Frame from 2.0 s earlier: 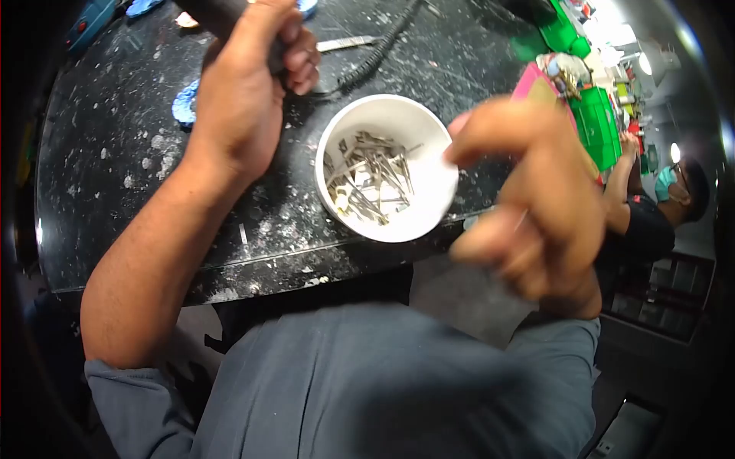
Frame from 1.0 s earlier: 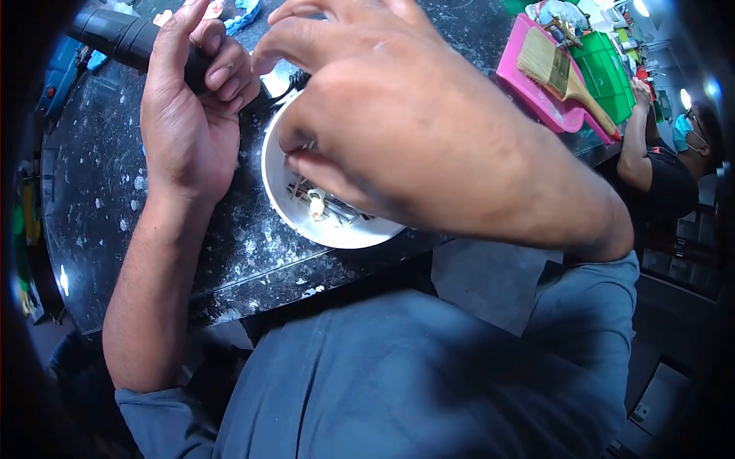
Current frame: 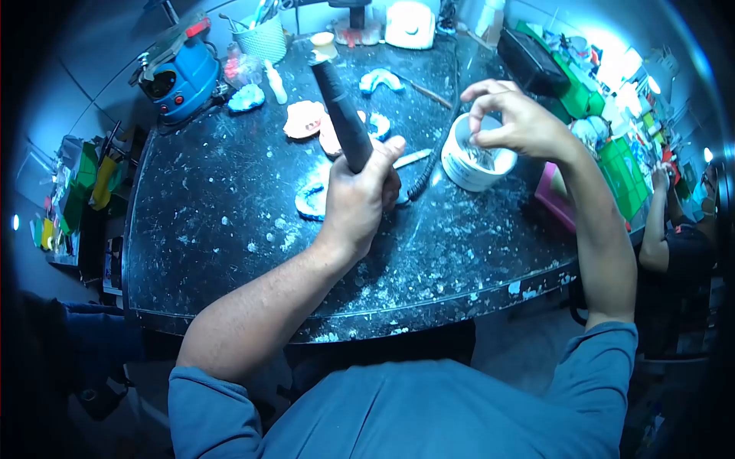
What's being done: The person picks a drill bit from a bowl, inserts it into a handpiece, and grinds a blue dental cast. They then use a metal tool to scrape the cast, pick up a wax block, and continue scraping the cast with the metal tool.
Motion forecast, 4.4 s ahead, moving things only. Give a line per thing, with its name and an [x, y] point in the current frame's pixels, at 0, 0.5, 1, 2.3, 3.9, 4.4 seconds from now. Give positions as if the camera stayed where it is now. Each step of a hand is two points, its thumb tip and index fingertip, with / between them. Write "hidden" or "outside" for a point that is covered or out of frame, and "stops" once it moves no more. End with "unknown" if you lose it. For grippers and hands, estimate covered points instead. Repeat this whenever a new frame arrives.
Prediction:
dark grey rotary handpiece: [348, 126] [357, 129] [375, 128] [380, 131] [460, 126] [402, 149]
metal drill bit: hidden [334, 15] [323, 37] [364, 26] [356, 112] [322, 115]
left hand: [399, 139]/[384, 173] [406, 145]/[388, 172] [407, 150]/[400, 173] [410, 161]/[401, 191] unknown
right hand: [478, 141]/[481, 130] outside [322, 3]/outside [453, 117]/[441, 104] [399, 116]/[398, 108] [352, 136]/[351, 100]

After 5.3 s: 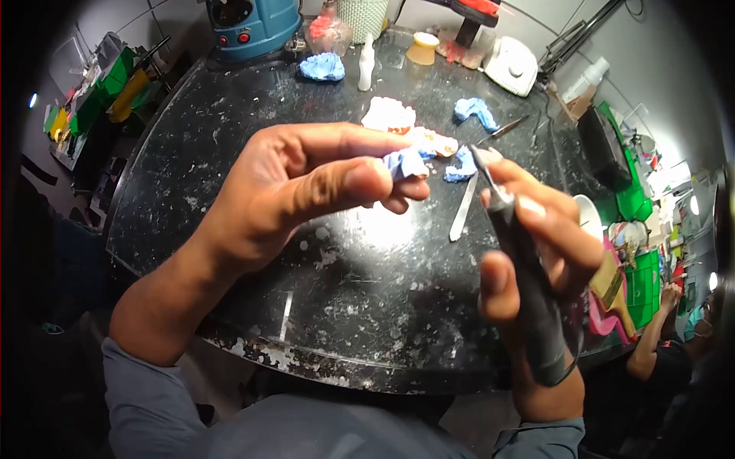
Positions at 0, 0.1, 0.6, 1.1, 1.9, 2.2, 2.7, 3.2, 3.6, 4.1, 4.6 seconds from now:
dark grey rotary handpiece: [529, 281] [518, 302] [502, 315] [501, 317] [516, 321] [514, 323] [514, 326] [513, 327] [510, 332] [506, 326] [501, 326]
metal drill bit: [481, 166] [477, 187] [459, 197] [454, 201] [461, 209] [456, 214] [449, 220] [455, 219] [444, 229] [445, 218] [445, 225]
blue full-arch dental cast: [402, 165] [400, 180] [409, 191] [402, 194] [392, 223] [393, 227] [392, 227] [393, 230] [390, 223] [395, 210] [395, 207]
left hand: [374, 171]/[404, 147] [382, 194]/[405, 152] [367, 198]/[408, 171] [372, 220]/[409, 168] [380, 321]/[411, 158] [376, 328]/[409, 161] [367, 337]/[409, 166] [370, 332]/[402, 167] [355, 321]/[401, 166] [367, 248]/[398, 170] [367, 254]/[399, 171]
right hand: [479, 262]/[537, 198] [468, 297]/[535, 227] [444, 282]/[486, 242] [437, 281]/[488, 245] [460, 318]/[519, 259] [452, 307]/[508, 255] [454, 309]/[508, 259] [455, 308]/[507, 256] [448, 313]/[501, 266] [446, 301]/[503, 256] [440, 298]/[493, 254]

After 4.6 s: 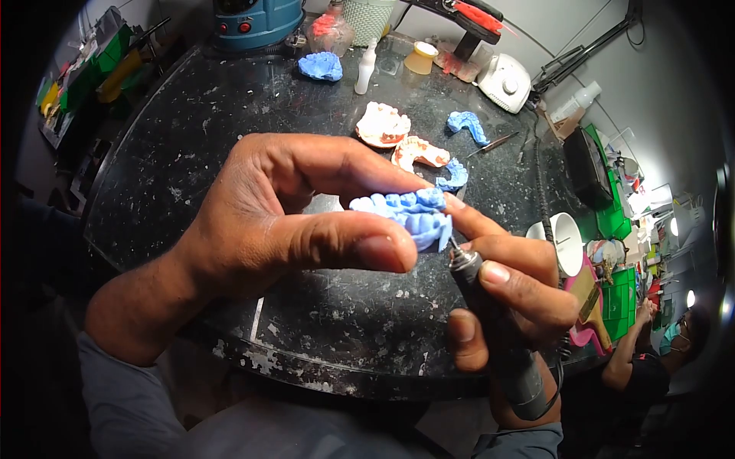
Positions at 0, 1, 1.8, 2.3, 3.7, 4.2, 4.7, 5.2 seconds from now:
dark grey rotary handpiece: [501, 335] [510, 338] [510, 338] [512, 339] [515, 341] [520, 341] [518, 344] [510, 339]
blue full-arch dental cast: [408, 218] [400, 241] [399, 241] [400, 241] [399, 245] [397, 247] [401, 244] [409, 221]
left hand: [403, 267]/[404, 181] [376, 338]/[406, 177] [380, 342]/[410, 180] [383, 348]/[414, 184] [373, 341]/[416, 186] [369, 341]/[423, 190] [380, 339]/[417, 187] [397, 257]/[412, 184]
right hand: [440, 308]/[499, 268] [450, 319]/[496, 273] [449, 320]/[498, 275] [451, 318]/[504, 275] [455, 322]/[513, 276] [463, 327]/[519, 278] [459, 327]/[512, 283] [446, 308]/[510, 271]

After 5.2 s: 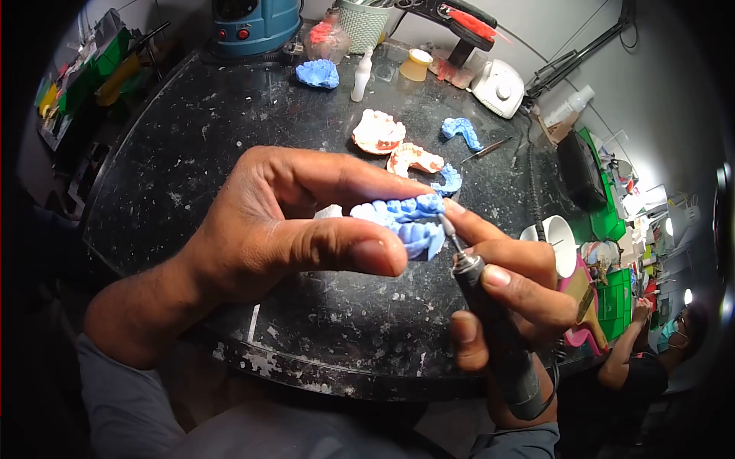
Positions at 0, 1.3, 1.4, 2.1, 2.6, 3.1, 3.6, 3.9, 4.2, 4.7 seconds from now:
dark grey rotary handpiece: [502, 335] [513, 355] [488, 382] [454, 362] [450, 360] [450, 362] [448, 366] stops
metal drill bit: [450, 232] [519, 244] [440, 293] [384, 265] [381, 259] [380, 267] [376, 270] stops
blue full-arch dental cast: [404, 224] [415, 222] [413, 210] [411, 223] [410, 224] [412, 227] [412, 228] [412, 229] [411, 232] [413, 238]
left hand: [393, 255]/[406, 190] [377, 237]/[394, 202] [380, 232]/[385, 193] [375, 249]/[349, 202] [375, 249]/[354, 205] [382, 256]/[350, 209] [385, 255]/[352, 210] [382, 253]/[355, 209] [374, 255]/[353, 205] [371, 256]/[353, 209]
right hand: [440, 307]/[500, 269] [438, 339]/[488, 316] [425, 372]/[445, 356] [395, 340]/[436, 304] [396, 336]/[432, 303] [394, 343]/[431, 311] [392, 346]/[427, 316] [387, 343]/[421, 314] [386, 340]/[419, 317] [384, 346]/[418, 318]

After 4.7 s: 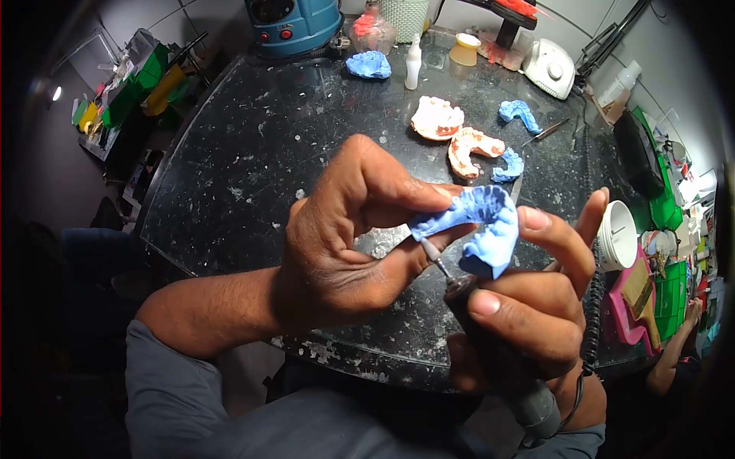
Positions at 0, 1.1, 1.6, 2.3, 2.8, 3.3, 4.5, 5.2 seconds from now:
dark grey rotary handpiece: [503, 357] [505, 357] [505, 354] [511, 360] [568, 280] [576, 281] stops
metal drill bit: [434, 254] [433, 253] [438, 251] [440, 259] [515, 144] [527, 142] [546, 138] [540, 139]
blue full-arch dental cast: [477, 220] [477, 225] [476, 219] [463, 193] [468, 199] [473, 191] [492, 195] [493, 229]
left hand: [435, 240]/[415, 192] [435, 240]/[421, 194] [433, 242]/[419, 192] [434, 214]/[408, 178] [427, 212]/[422, 178] [447, 216]/[438, 145] [438, 216]/[460, 174] [449, 234]/[478, 213]
right hand: [444, 334]/[481, 304] [449, 329]/[478, 297] [450, 329]/[485, 298] [454, 338]/[492, 299] [509, 255]/[527, 173] [507, 247]/[542, 175] [516, 217]/[552, 172] [507, 232]/[546, 199]

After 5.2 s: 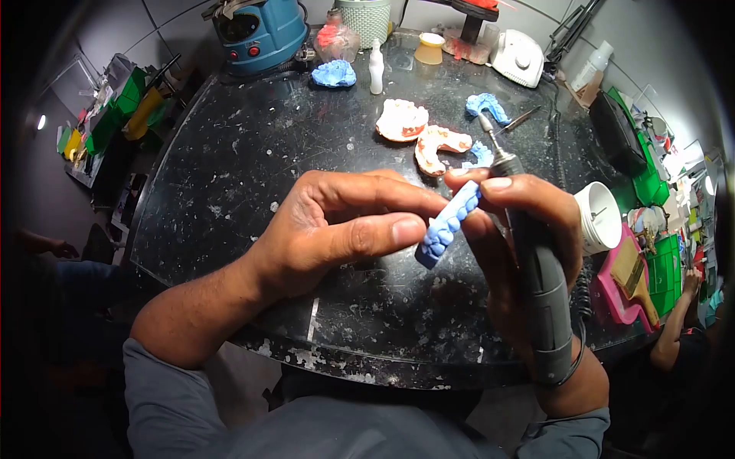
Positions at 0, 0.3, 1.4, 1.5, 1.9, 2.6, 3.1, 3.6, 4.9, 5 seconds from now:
dark grey rotary handpiece: [540, 264] [552, 258] [543, 167] [547, 171] [532, 168] stops
metal drill bit: [488, 127] [507, 121] [540, 241] [544, 236] hidden hidden hidden hidden [512, 233] [512, 233]
blue full-arch dental cast: [449, 223] [443, 209] [391, 153] [383, 149] [349, 169] [371, 172] [365, 173] [364, 191] [384, 220] [382, 217]
flat metal scraping tool: [482, 204] [482, 204] [482, 204] [482, 204] [481, 203] [479, 216] [451, 222] [511, 156] [440, 309] [440, 307]
left hand: [402, 231]/[435, 209] [411, 247]/[436, 204] [381, 159]/[396, 137] [368, 143]/[391, 129] [361, 198]/[403, 157] [381, 169]/[406, 160] [368, 206]/[403, 153] [366, 232]/[409, 161] [388, 257]/[420, 173] [384, 251]/[418, 171]
right hand: [465, 224]/[498, 186] [469, 222]/[513, 171] [529, 175]/[545, 198] [536, 176]/[553, 195] [507, 189]/[498, 163] [510, 206]/[525, 187] [491, 237]/[491, 224] [530, 168]/[505, 144] [416, 277]/[433, 279] [416, 280]/[435, 281]

